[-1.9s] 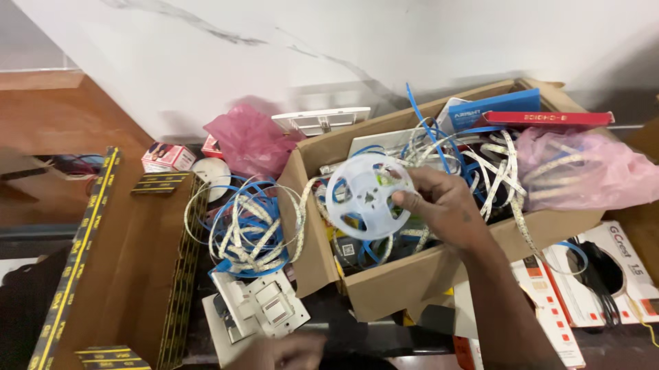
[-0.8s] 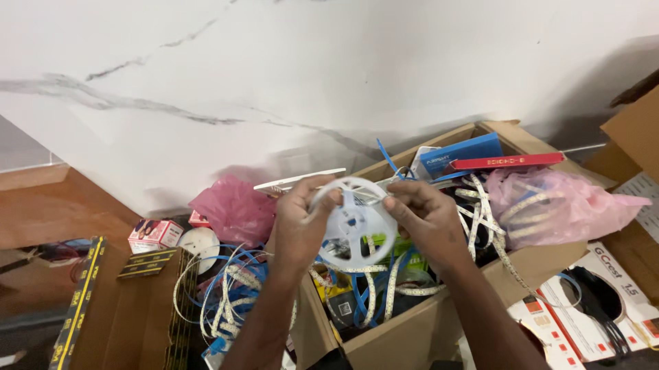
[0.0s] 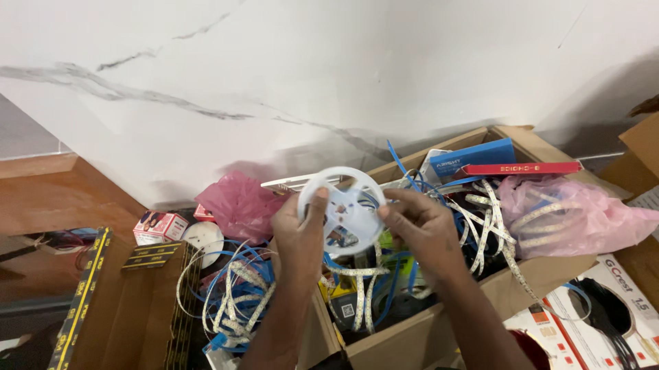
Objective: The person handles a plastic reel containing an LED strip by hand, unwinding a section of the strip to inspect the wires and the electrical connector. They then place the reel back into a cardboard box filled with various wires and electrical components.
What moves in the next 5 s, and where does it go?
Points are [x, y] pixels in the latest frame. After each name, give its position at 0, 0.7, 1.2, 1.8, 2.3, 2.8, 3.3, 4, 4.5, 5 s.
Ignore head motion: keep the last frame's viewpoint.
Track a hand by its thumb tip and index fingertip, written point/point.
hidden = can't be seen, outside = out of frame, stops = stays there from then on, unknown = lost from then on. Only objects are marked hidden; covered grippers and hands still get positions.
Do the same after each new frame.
white plastic reel: [342, 211] [337, 212] [371, 257] [338, 210] [350, 241] [355, 223] [346, 222] [339, 211] [357, 224] [367, 257]
white LED strip with blue backing: [379, 262] [382, 265] [400, 270] [379, 260] [390, 271] [378, 274] [382, 272] [378, 268] [385, 272] [414, 266]
left hand: [327, 193]/[333, 194] [329, 210]/[329, 206] [351, 219]/[358, 221] [304, 211]/[312, 207] [340, 231]/[345, 223] [340, 225]/[354, 221] [325, 212]/[331, 209] [317, 203]/[325, 200] [351, 218]/[355, 217] [357, 226]/[364, 224]
right hand: [383, 213]/[383, 198] [384, 217]/[384, 203] [385, 217]/[376, 207] [386, 227]/[381, 217] [389, 225]/[383, 216] [387, 218]/[386, 199] [377, 228]/[376, 203] [379, 223]/[377, 206] [393, 206]/[389, 195] [387, 227]/[380, 214]

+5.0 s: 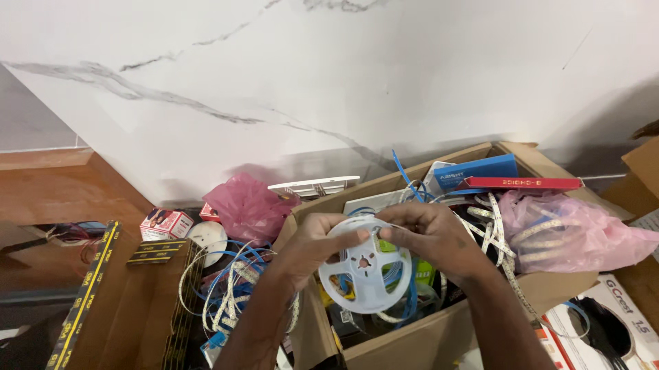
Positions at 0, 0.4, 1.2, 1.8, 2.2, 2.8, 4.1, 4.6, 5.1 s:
white plastic reel: [364, 264] [364, 240] [351, 250] [373, 259] [346, 227] [353, 233] [381, 284] [380, 283] [351, 266]
white LED strip with blue backing: [411, 275] [404, 280] [405, 269] [420, 260] [401, 231] [403, 240] [403, 216] [418, 211] [441, 202]
left hand: [357, 233]/[364, 232] [343, 224]/[354, 224] [336, 229]/[346, 230] [355, 226]/[361, 230] [319, 213]/[330, 212] [340, 234]/[347, 225] [365, 285]/[364, 283] [361, 283]/[359, 277] [329, 267]/[330, 262]
right hand: [386, 235]/[379, 223] [389, 225]/[381, 213] [385, 228]/[381, 222] [387, 229]/[380, 218] [399, 218]/[394, 207] [393, 223]/[386, 222] [407, 212]/[404, 204] [430, 201]/[428, 195] [472, 172]/[471, 170]

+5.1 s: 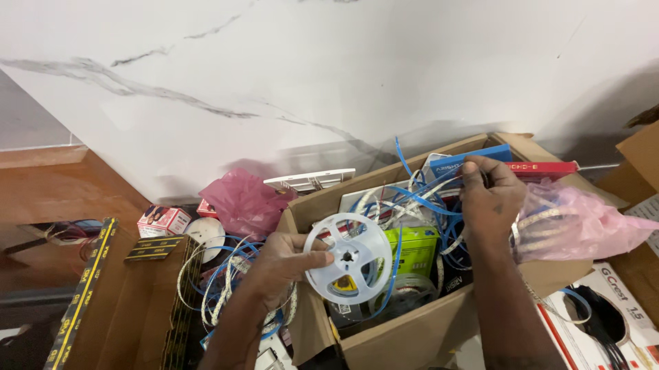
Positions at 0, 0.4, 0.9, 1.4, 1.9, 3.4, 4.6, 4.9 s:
white plastic reel: [348, 258] [327, 242] [349, 223] [338, 238] [309, 238] [296, 239] [301, 231] [285, 222]
white LED strip with blue backing: [438, 193] [420, 195] [406, 196] [420, 191] [424, 194] [409, 203] [399, 204] [398, 207]
left hand: [326, 259]/[328, 254] [309, 245]/[312, 239] [338, 212]/[342, 204] [327, 226]/[329, 225] [294, 227]/[300, 224] [283, 227]/[289, 228] [287, 218]/[293, 216] [270, 212]/[277, 210]
right hand: [469, 162]/[468, 161] [434, 186]/[444, 160] [395, 170]/[385, 162] [439, 154]/[437, 149] [462, 154]/[453, 147] [425, 190]/[416, 180] [409, 201]/[397, 195] [407, 209]/[398, 209]

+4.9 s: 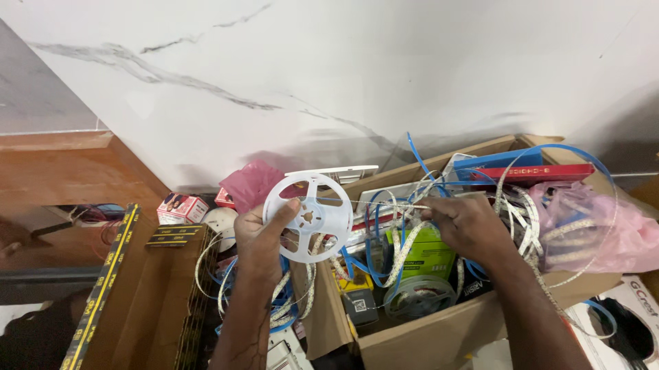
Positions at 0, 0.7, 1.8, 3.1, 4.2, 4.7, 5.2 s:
white plastic reel: [308, 217] [310, 222] [314, 222] [346, 194] [375, 201] [373, 212] [380, 219]
white LED strip with blue backing: [422, 208] [411, 205] [407, 213] [436, 204] stops
left hand: [293, 206]/[299, 205] [297, 209]/[304, 211] [297, 212]/[305, 211] [317, 204]/[334, 200] [365, 207]/[375, 204] [355, 189]/[364, 193] [371, 229]/[377, 217]
right hand: [431, 210]/[423, 209] [416, 214]/[414, 167] [399, 231]/[388, 222] [380, 209]/[384, 185] [405, 205]/[401, 197] [408, 203]/[402, 196] [411, 211]/[410, 194]

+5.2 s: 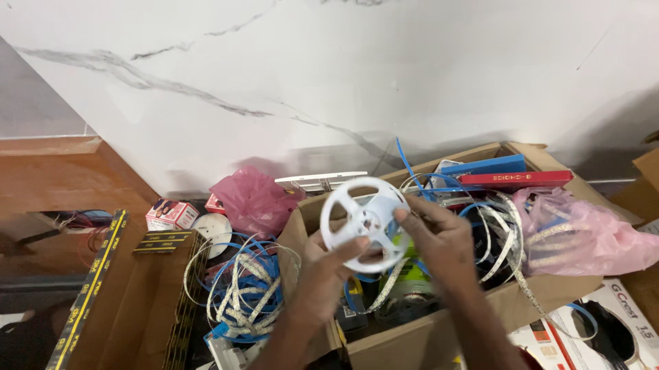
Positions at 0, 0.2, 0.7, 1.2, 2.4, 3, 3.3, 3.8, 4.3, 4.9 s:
white plastic reel: [367, 224] [371, 262] [360, 256] [346, 217] [376, 241] [363, 239] [366, 240] [371, 245] [367, 241] [381, 269]
white LED strip with blue backing: [422, 211] [422, 212] [416, 213] [408, 218] [422, 211] [415, 213] [419, 228] [425, 232] [426, 238] [428, 206]
left hand: [357, 234]/[363, 221] [356, 230]/[366, 235] [348, 243]/[354, 235] [328, 220]/[332, 209] [355, 249]/[364, 248] [350, 236]/[359, 237] [349, 236]/[360, 235] [356, 242]/[367, 239] [356, 244]/[362, 239] [372, 268]/[375, 263]
right hand: [397, 216]/[396, 199] [390, 228]/[384, 219] [424, 209]/[417, 205] [413, 224]/[409, 221] [397, 226]/[390, 222] [402, 222]/[394, 218] [413, 249]/[401, 226] [409, 248]/[411, 223] [410, 248]/[413, 228] [436, 205]/[438, 198]

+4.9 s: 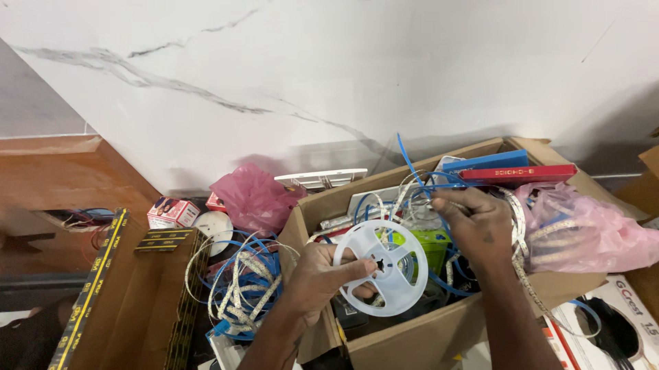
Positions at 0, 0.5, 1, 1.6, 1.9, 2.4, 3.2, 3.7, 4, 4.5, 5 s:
white plastic reel: [381, 267] [381, 272] [358, 282] [321, 275] [301, 271] [297, 265] [327, 197] [341, 185] [338, 205] [320, 203] [344, 246]
white LED strip with blue backing: [428, 203] [436, 194] [436, 193] [431, 190] [429, 192] [430, 187] [429, 211] [431, 211] [426, 209] [431, 210] [430, 214]
left hand: [371, 267]/[375, 262] [369, 271]/[375, 270] [344, 279]/[351, 275] [308, 277]/[314, 275] [287, 275]/[295, 272] [288, 270]/[295, 267] [314, 208]/[323, 202] [333, 202]/[346, 200] [357, 220]/[347, 198] [346, 229]/[344, 210] [332, 213]/[341, 214]
right hand: [437, 203]/[439, 196] [462, 178]/[467, 169] [486, 155]/[492, 149] [513, 151]/[518, 141] [513, 151]/[519, 144] [507, 145]/[515, 135] [382, 207]/[378, 193] [355, 220]/[365, 206] [368, 211]/[366, 203] [352, 217]/[343, 208] [363, 228]/[357, 229]

